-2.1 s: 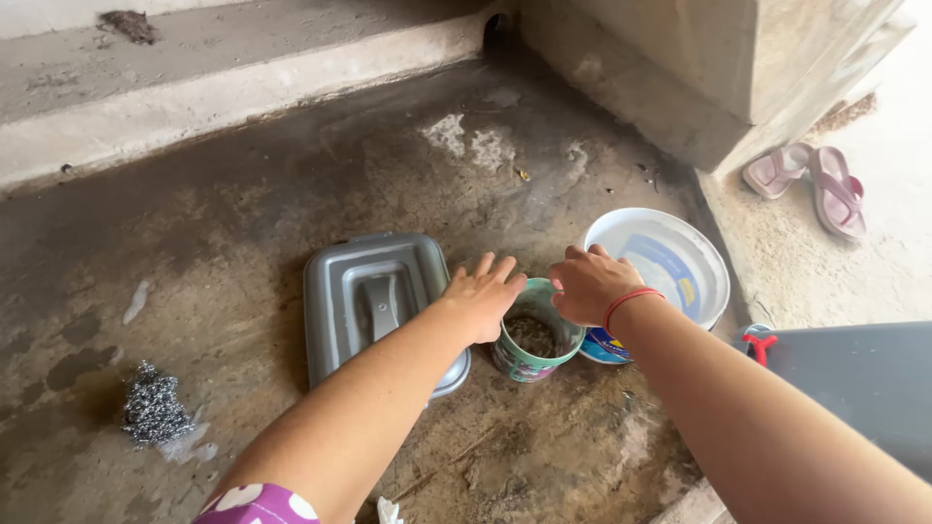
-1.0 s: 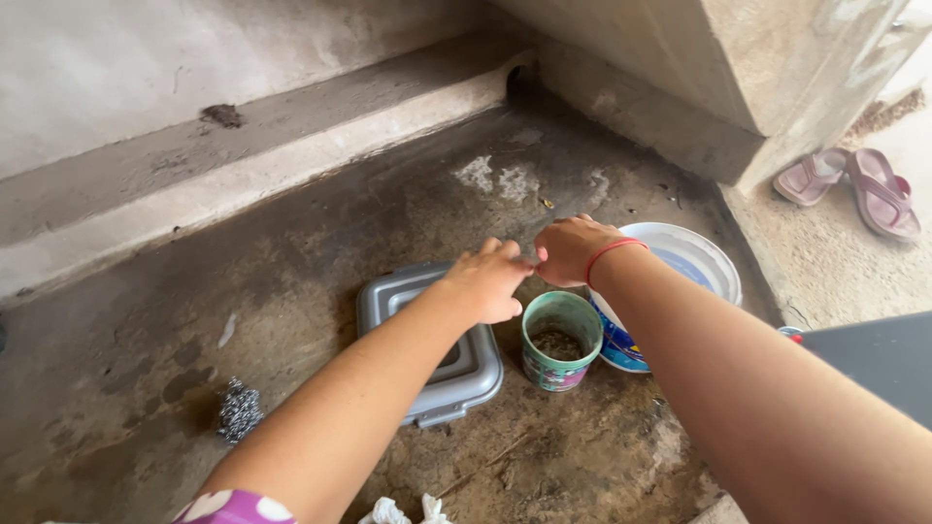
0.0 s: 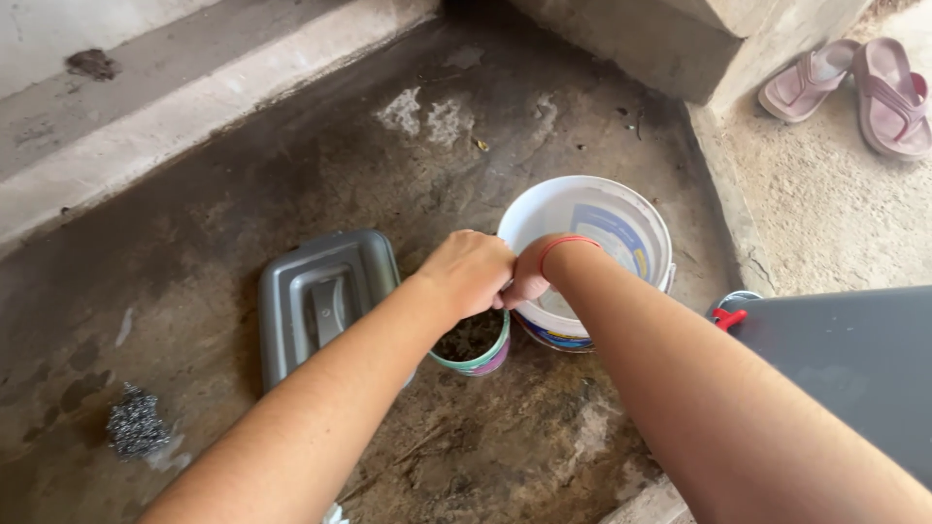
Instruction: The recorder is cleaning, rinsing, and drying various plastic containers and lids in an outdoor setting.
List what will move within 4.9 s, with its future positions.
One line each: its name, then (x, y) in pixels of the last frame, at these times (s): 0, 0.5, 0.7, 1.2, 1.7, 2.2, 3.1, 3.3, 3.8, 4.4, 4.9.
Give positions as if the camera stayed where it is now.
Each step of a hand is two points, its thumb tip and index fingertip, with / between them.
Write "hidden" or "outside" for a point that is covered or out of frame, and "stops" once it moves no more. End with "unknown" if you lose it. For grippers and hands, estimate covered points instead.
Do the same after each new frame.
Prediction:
gray plastic lid: (332, 313) (332, 313) (332, 313) (332, 313) (332, 313) (332, 313) (293, 319) (265, 338) (215, 393) (147, 442) (147, 442)
green patterned plastic cup: (473, 339) (473, 339) (473, 339) (473, 339) (473, 339) (473, 339) (473, 339) (473, 339) (473, 339) (475, 322) (310, 358)
left hand: (500, 293)/(496, 291) (500, 294)/(491, 268) (501, 316)/(518, 255) (363, 345)/(381, 311) (300, 371)/(305, 337) (349, 341)/(355, 301) (334, 325)/(318, 299) (301, 344)/(290, 312) (247, 402)/(241, 368) (267, 372)/(261, 322) (289, 412)/(320, 318)
right hand: (502, 311)/(517, 291) (515, 308)/(528, 283) (530, 306)/(531, 262) (524, 275)/(547, 258) (387, 289)/(399, 270) (391, 287)/(401, 283) (359, 336)/(360, 305) (334, 348)/(342, 318) (268, 382)/(281, 355) (430, 326)/(436, 286) (351, 346)/(332, 335)

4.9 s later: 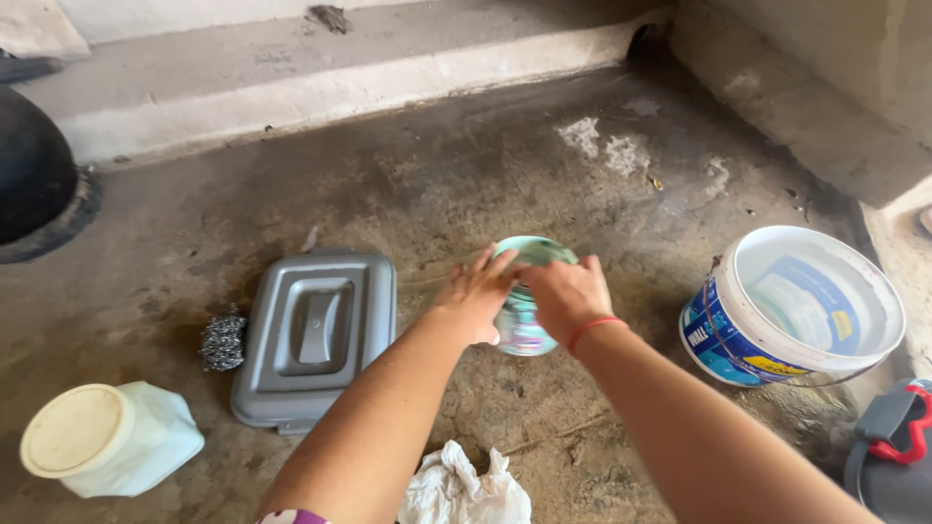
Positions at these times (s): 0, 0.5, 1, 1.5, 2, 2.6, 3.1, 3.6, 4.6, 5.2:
green patterned plastic cup: (529, 295) (423, 313) stops
white bucket with blue label: (794, 309) (794, 309) (794, 309) (769, 295) (748, 291) (751, 278) (773, 284) (785, 296) stops
gray bin with red handles: (896, 458) (896, 458) (896, 458) (896, 458) (896, 458) outside outside outside outside (690, 117)
left hand: (484, 342)/(531, 266) (419, 334)/(421, 335) (527, 309)/(535, 296) (729, 353)/(767, 315) (749, 343)/(767, 327) (750, 316)/(761, 313) (752, 311)/(789, 292) (745, 279)/(799, 251) (559, 170)/(527, 172) (475, 143)/(460, 178)
right hand: (550, 299)/(526, 286) (528, 327)/(532, 328) (657, 316)/(657, 305) (845, 340)/(880, 316) (824, 356)/(918, 355) (878, 394)/(929, 402) outside outside (667, 245)/(674, 208) (525, 271)/(509, 234)

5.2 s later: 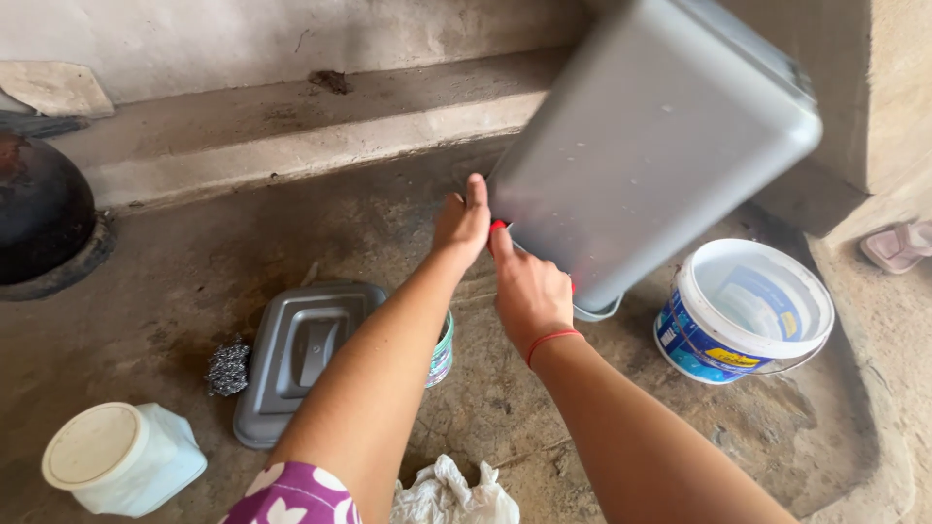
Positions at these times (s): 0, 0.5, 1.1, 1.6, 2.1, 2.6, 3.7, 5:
gray bin with red handles: (648, 153) (601, 201) (573, 202) (595, 237) (610, 232) (620, 191) (568, 237) (580, 227)
left hand: (476, 174)/(463, 205) (497, 190)/(486, 223) (507, 189)/(495, 197) (542, 198)/(513, 206) (585, 241)/(552, 219) (569, 263)/(526, 202) (512, 230)/(464, 189) (621, 257)/(579, 207)
right hand: (517, 278)/(503, 246) (573, 336)/(545, 314) (580, 351)/(549, 335) (607, 369)/(579, 359) (664, 237)/(705, 240) (673, 252)/(690, 241) (649, 228)/(649, 191) (681, 241)/(672, 257)

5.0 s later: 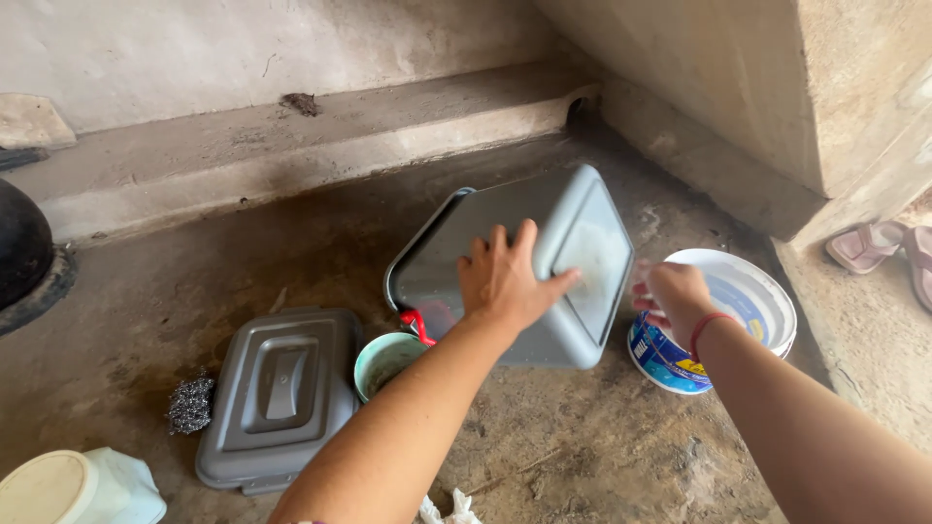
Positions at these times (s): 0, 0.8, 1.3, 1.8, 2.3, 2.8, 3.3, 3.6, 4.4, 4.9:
green patterned plastic cup: (389, 367) (389, 367) (389, 367) (406, 406) (500, 415) (634, 413) (629, 180) (622, 180) (730, 274) (730, 279)
gray bin with red handles: (517, 269) (505, 264) (492, 257) (490, 258) (492, 261) (503, 270) (498, 265) (497, 263) (498, 265) (491, 261)
left hand: (581, 285)/(537, 235) (527, 311)/(528, 208) (537, 309)/(532, 217) (536, 308)/(533, 217) (534, 308)/(534, 217) (542, 314)/(540, 222) (544, 310)/(537, 217) (538, 306)/(532, 215) (555, 283)/(533, 222) (522, 261)/(511, 214)
right hand: (645, 262)/(637, 278) (518, 366)/(546, 380) (411, 368)/(420, 349) (442, 427)/(421, 402) (499, 401)/(494, 381) (621, 318)/(607, 327) (675, 203)/(650, 219) (688, 205)/(668, 221) (775, 261)/(776, 271) (769, 267)/(786, 274)

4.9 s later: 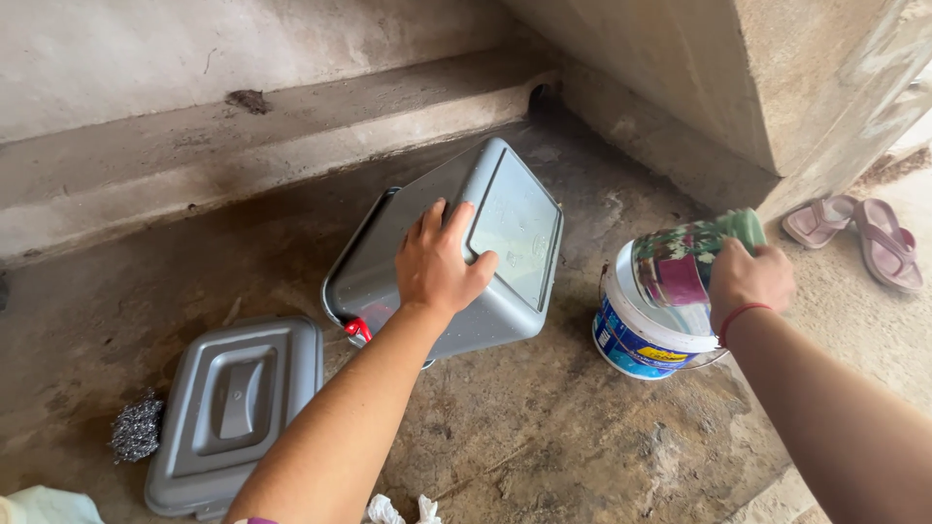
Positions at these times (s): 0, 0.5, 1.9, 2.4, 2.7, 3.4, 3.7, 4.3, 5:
green patterned plastic cup: (695, 261) (632, 304) (563, 355) stops
white bucket with blue label: (658, 317) (658, 317) (662, 299) (665, 303) (658, 303) (707, 299) (744, 311) (780, 326) (744, 323)
gray bin with red handles: (451, 256) (441, 255) (431, 242) (432, 241) (431, 247) (433, 261) (437, 265) (437, 269) (440, 262)
left hand: (483, 254)/(469, 206) (463, 243)/(448, 202) (438, 235)/(419, 192) (438, 237)/(421, 193) (443, 240)/(424, 196) (451, 250)/(429, 202) stops
right hand: (731, 247)/(748, 253) (663, 249)/(665, 257) (667, 320)/(659, 327) (677, 315)/(675, 321) (675, 297)/(695, 306) (689, 303)/(727, 299) (696, 307)/(734, 295) (683, 307)/(726, 292) (728, 291)/(730, 301)

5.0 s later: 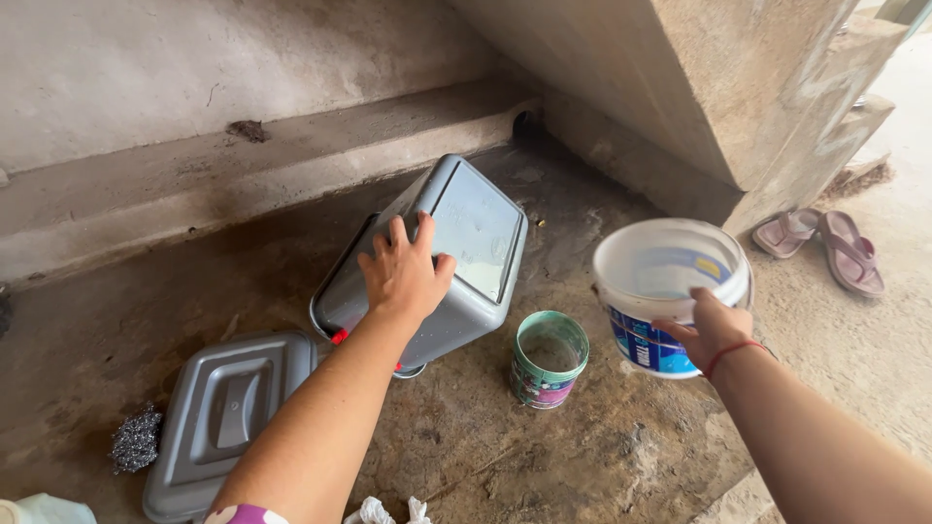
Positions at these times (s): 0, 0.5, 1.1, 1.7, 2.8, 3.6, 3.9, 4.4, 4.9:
green patterned plastic cup: (549, 360) (549, 360) (552, 359) (581, 349) (556, 318) (563, 307) (498, 263) (571, 236) (553, 343)
white bucket with blue label: (671, 295) (658, 315) (596, 335) stops
gray bin with red handles: (425, 266) (428, 261) (418, 260) (419, 263) (415, 271) (418, 271) (390, 279) (419, 273) (427, 274)
right hand: (690, 287)/(695, 298) (684, 338)/(703, 353) (556, 391)/(555, 379) (565, 302)/(572, 310) (546, 231)/(541, 247) (545, 231)/(550, 243) (501, 170)/(503, 187) (584, 178)/(591, 179) (566, 331)/(565, 324)

